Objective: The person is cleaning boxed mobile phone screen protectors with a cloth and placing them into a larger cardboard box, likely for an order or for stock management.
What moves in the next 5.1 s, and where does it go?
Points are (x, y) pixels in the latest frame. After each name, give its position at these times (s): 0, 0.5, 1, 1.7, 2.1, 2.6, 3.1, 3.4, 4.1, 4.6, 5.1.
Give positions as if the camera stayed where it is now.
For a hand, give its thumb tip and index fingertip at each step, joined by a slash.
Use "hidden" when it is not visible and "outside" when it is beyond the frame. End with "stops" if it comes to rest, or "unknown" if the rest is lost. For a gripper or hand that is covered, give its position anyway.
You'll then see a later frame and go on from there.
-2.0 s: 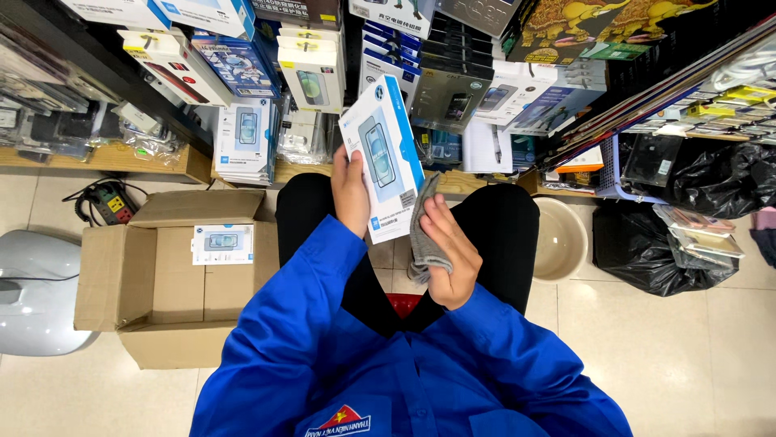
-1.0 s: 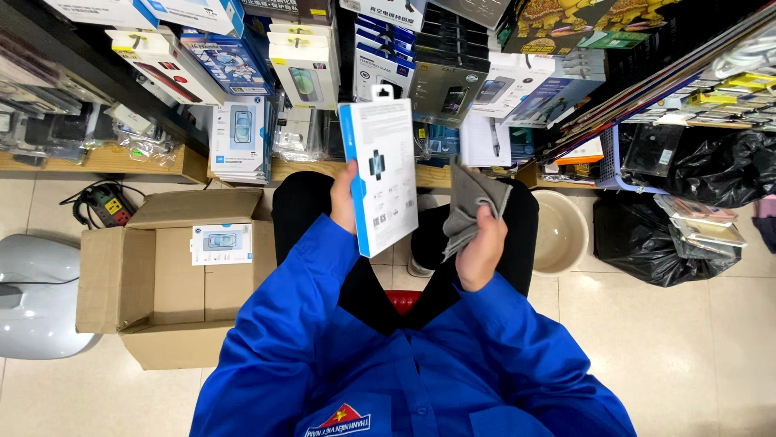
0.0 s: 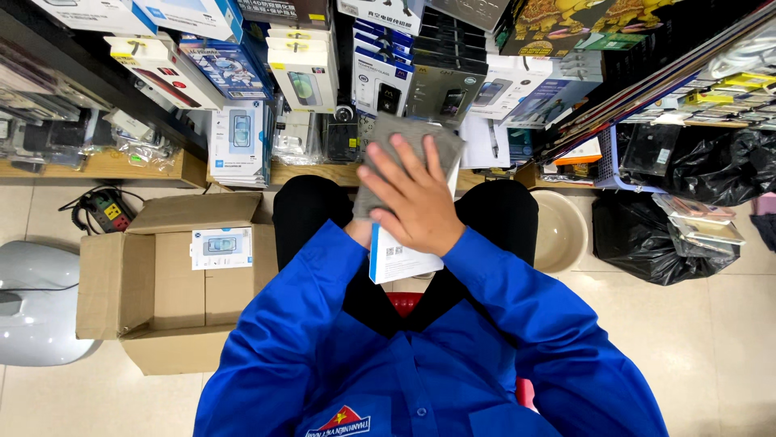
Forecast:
white and blue screen protector box: (410, 204) (401, 201) (402, 197) (400, 196) (398, 197) (384, 188) (375, 179) (364, 172) (394, 202) (366, 178) (384, 188)
gray cleaning cloth: (409, 165) (424, 148) (382, 192) (381, 171) (416, 173) (419, 190) (387, 226) (395, 222) (439, 147) (413, 235) (464, 173)
left hand: (366, 172)/(398, 161) (362, 175)/(399, 163) (352, 173)/(388, 158) (336, 202)/(340, 149) (352, 168)/(386, 145) (337, 168)/(376, 142) (342, 152)/(381, 140) (300, 144)/(352, 133) (353, 185)/(387, 162) (319, 162)/(351, 138) (349, 182)/(382, 157)
right hand: (370, 213)/(359, 167) (403, 184)/(416, 130) (344, 236)/(341, 182) (346, 207)/(350, 151) (375, 208)/(391, 155) (388, 218)/(400, 169) (341, 277)/(352, 215) (384, 256)/(360, 230) (414, 176)/(417, 125) (399, 263)/(394, 223) (459, 189)/(449, 156)

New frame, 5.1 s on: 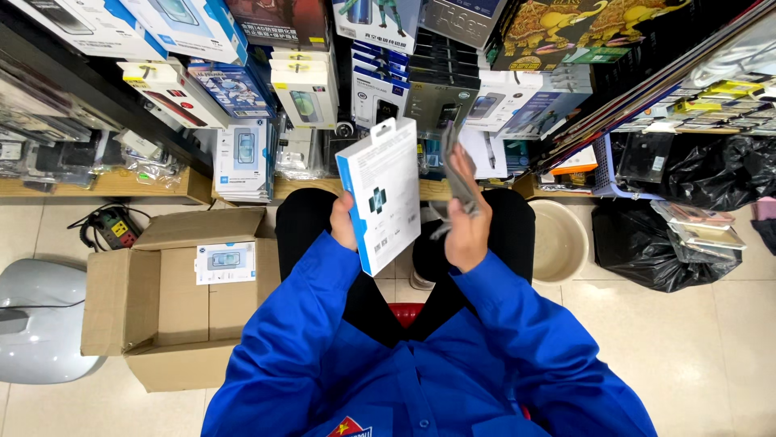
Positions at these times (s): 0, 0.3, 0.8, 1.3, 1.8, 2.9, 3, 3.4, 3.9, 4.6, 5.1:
white and blue screen protector box: (381, 197) (390, 208) (369, 185) (365, 182) (388, 208) (343, 174) (349, 177) (347, 179) (341, 177) (335, 177) (328, 168)
gray cleaning cloth: (456, 180) (400, 157) (381, 247) (436, 246) (376, 178) (433, 226) (393, 226) (388, 224) (377, 230) (418, 196) (396, 220)
left hand: (347, 192)/(379, 167) (343, 180)/(376, 155) (315, 162)/(343, 151) (332, 175)/(361, 145) (360, 212)/(364, 160) (275, 160)/(310, 147) (284, 160)/(314, 149) (289, 167)/(327, 135) (275, 178)/(299, 159) (267, 169)/(287, 148) (298, 175)/(276, 147)
right hand: (451, 195)/(442, 164) (366, 208)/(361, 156) (363, 292)/(342, 260) (453, 235)/(435, 220) (363, 235)/(345, 192) (442, 248)/(432, 222) (400, 263)/(386, 217) (373, 258)/(369, 220) (363, 269)/(362, 224) (426, 194)/(423, 190) (415, 212)/(400, 200)

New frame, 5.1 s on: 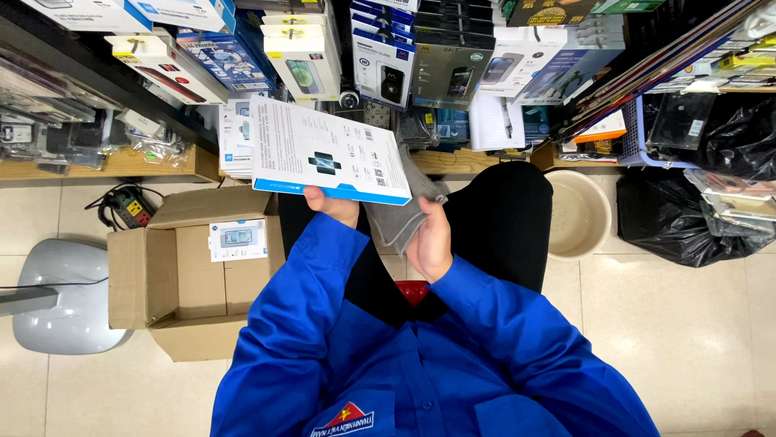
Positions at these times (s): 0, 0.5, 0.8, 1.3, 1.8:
white and blue screen protector box: (329, 153) (317, 152) (353, 166) (332, 157) (406, 191)
gray cleaning cloth: (404, 204) (427, 222) (443, 173) (407, 231) (440, 161)
left hand: (295, 163)/(274, 131) (333, 172)/(293, 133) (281, 176)/(302, 121) (340, 158)/(292, 121) (408, 175)/(380, 124)
right hand: (423, 196)/(407, 183) (460, 210)/(441, 198) (460, 170)/(440, 159) (434, 212)/(416, 204) (437, 194)/(434, 149)

